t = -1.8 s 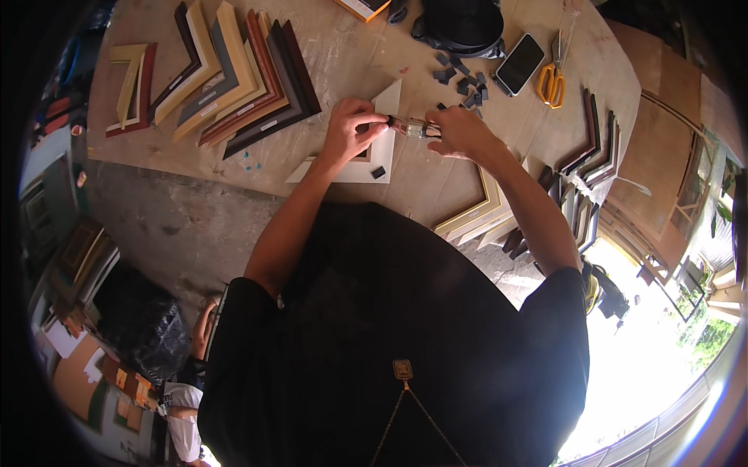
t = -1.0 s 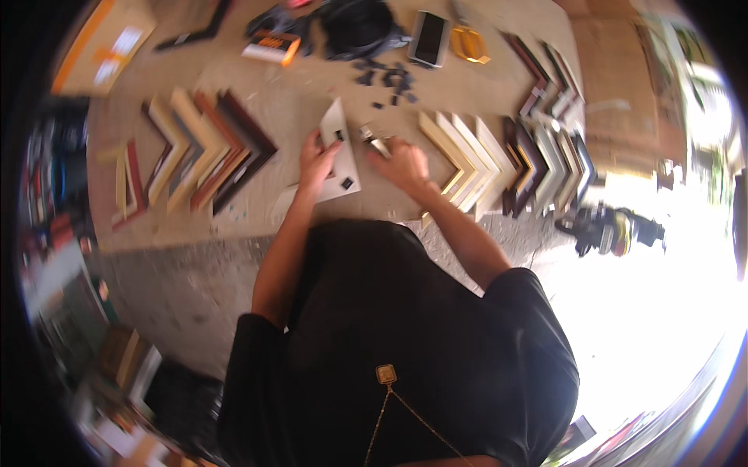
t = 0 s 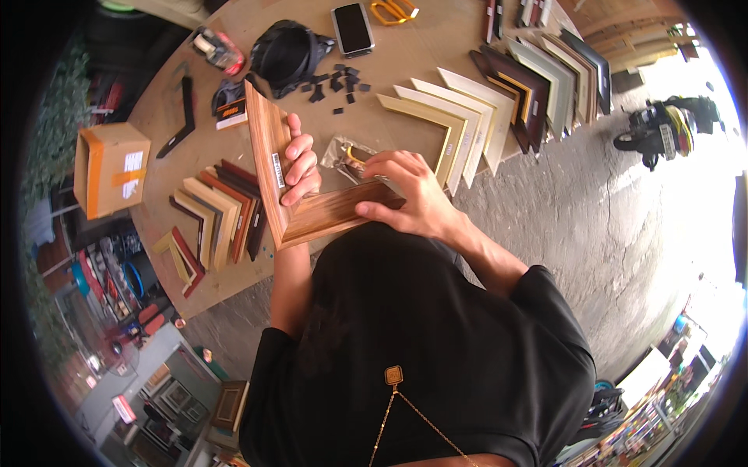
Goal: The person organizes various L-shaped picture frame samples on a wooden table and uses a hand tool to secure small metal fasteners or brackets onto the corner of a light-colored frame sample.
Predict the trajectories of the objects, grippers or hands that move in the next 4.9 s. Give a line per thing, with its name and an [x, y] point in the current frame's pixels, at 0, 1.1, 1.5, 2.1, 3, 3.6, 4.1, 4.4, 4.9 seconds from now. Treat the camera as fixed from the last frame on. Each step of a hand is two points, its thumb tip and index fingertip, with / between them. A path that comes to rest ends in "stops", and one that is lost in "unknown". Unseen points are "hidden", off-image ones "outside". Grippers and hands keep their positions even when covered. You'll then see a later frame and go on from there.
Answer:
metal staple gun: [351, 160] [351, 160] [351, 160] [363, 156] [395, 145] [388, 164] [381, 149] [385, 147] [380, 145]
brown wood-grain frame corner sample: [286, 219] [544, 89] [540, 80] stops
pale wood frame corner sample: [229, 207] [229, 207] [229, 207] [230, 211] [265, 209] [331, 160] stops
left hand: [262, 142]/[296, 113] [317, 161]/[338, 158] [321, 169]/[338, 164] [243, 225]/[230, 223] [270, 232]/[252, 202] [285, 179]/[302, 156] [354, 104]/[348, 95] [351, 102]/[347, 94] [352, 109]/[347, 97]
right hand: [362, 211]/[368, 176] [515, 67]/[514, 73] [516, 63]/[511, 66] [364, 185]/[362, 161] [393, 167]/[398, 143] [324, 194]/[334, 167] [376, 183]/[369, 154] [393, 170]/[388, 137] [395, 165]/[388, 137]

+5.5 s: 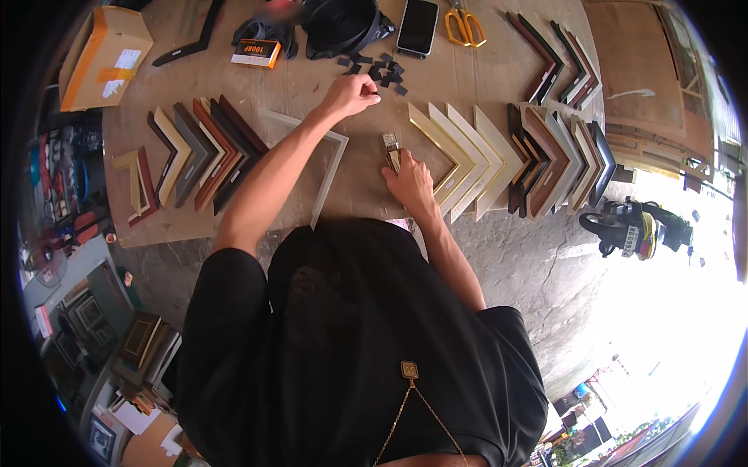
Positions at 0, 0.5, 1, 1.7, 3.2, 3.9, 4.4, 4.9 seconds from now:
metal staple gun: [393, 154] [396, 157] [384, 142] [378, 141] [391, 156] [389, 152] [389, 156] [375, 148]
pale wood frame corner sample: [342, 141] [337, 156] [340, 153] [341, 154] [333, 198] [336, 203] stops
small black square tab: [376, 95] [346, 139] [345, 139] [347, 139] [335, 203] [335, 211] stops
small black square tab: hidden [365, 100] [365, 100] [365, 100] [365, 100] [367, 91] [339, 142] [345, 141]
left hand: [374, 102]/[367, 95] [348, 146]/[345, 136] [344, 148]/[342, 143] [345, 149]/[343, 144] [317, 201]/[311, 189] [364, 99]/[360, 95] [338, 146]/[335, 139] [347, 148]/[343, 139]
right hand: [386, 171]/[403, 155] [384, 173]/[405, 155] [392, 165]/[398, 144] [408, 148]/[395, 133] [385, 161]/[399, 169] [380, 159]/[394, 168] [375, 162]/[400, 165] [380, 175]/[394, 151]

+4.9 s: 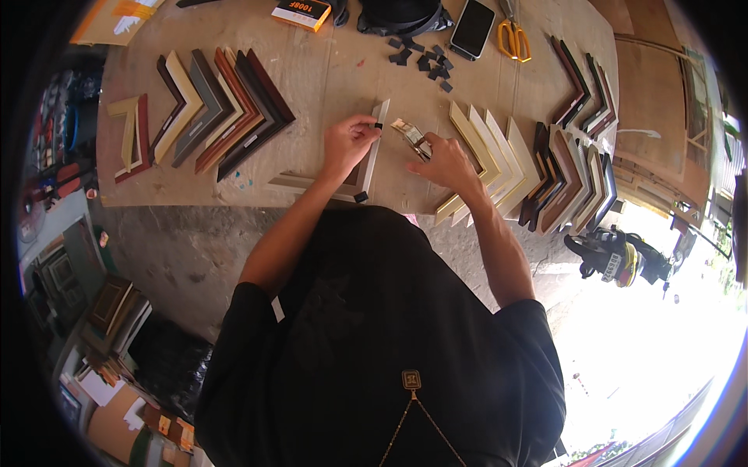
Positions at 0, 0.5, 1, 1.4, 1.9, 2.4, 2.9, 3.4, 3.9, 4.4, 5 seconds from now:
metal staple gun: [413, 139] [408, 141] [408, 142] [404, 142] [405, 136] [400, 131] [399, 126] [397, 126] [394, 124] [394, 125] [422, 160]
pale wood frame corner sample: [362, 188] [362, 188] [362, 188] [362, 188] [364, 180] [355, 152] [372, 152] stops
small black square tab: [361, 196] [361, 196] [361, 196] [361, 196] [360, 194] [351, 165] [376, 153] stops
small black square tab: [379, 125] [381, 129] [382, 130] [382, 129] [368, 127] [347, 97] hidden hidden hidden hidden hidden
small black square tab: hidden hidden hidden hidden hidden hidden hidden hidden [408, 64] [386, 62] [321, 113]
left hand: [379, 132]/[376, 123] [378, 134]/[376, 125] [379, 137]/[377, 128] [374, 137]/[373, 128] [360, 148]/[353, 124] [339, 173]/[328, 159] [402, 97]/[408, 77] [400, 78]/[413, 66] [402, 68]/[413, 62] [393, 67]/[393, 59] [312, 111]/[323, 102]
right hand: [411, 167]/[427, 145] [429, 162]/[424, 139] [430, 163]/[424, 141] [423, 158]/[414, 141] [396, 154]/[409, 156] [395, 150]/[398, 152] [392, 151]/[396, 147] [392, 152]/[395, 150] [390, 156]/[393, 150] [390, 155]/[391, 150] [396, 176]/[415, 170]

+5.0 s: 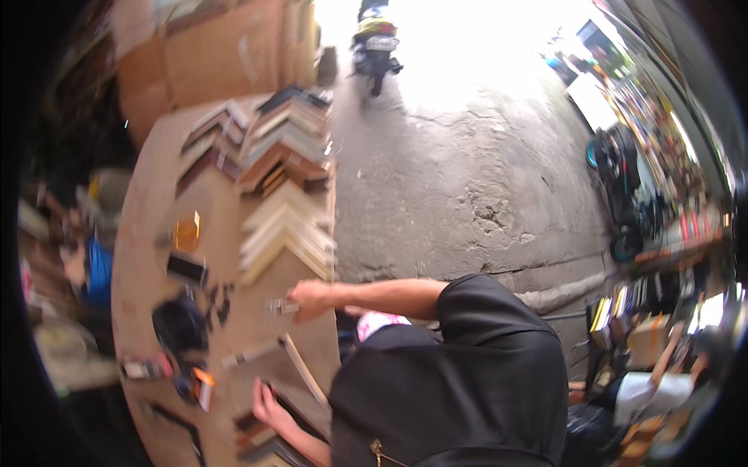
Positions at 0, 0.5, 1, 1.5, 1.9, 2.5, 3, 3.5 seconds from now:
metal staple gun: [282, 307] [336, 360] [340, 378] [337, 380] [335, 381] [338, 376] [297, 318] [271, 339]
pale wood frame corner sample: [286, 343] [286, 343] [286, 343] [286, 343] [286, 343] [286, 343] [278, 348] [259, 409]
small black square tab: [264, 384] [307, 383] [314, 382] [316, 383] [315, 383] [317, 383] [312, 387] hidden
left hand: [263, 391]/[257, 383] [305, 386]/[298, 380] [312, 385]/[307, 381] [313, 386]/[308, 383] [313, 385]/[307, 384] [313, 385]/[307, 385] [316, 387]/[301, 380] [253, 437]/[228, 438]
right hand: [296, 327]/[293, 308] [351, 374]/[350, 353] [355, 388]/[344, 369] [356, 387]/[345, 371] [356, 385]/[343, 370] [350, 378]/[346, 366] [302, 333]/[316, 317] [292, 358]/[278, 335]

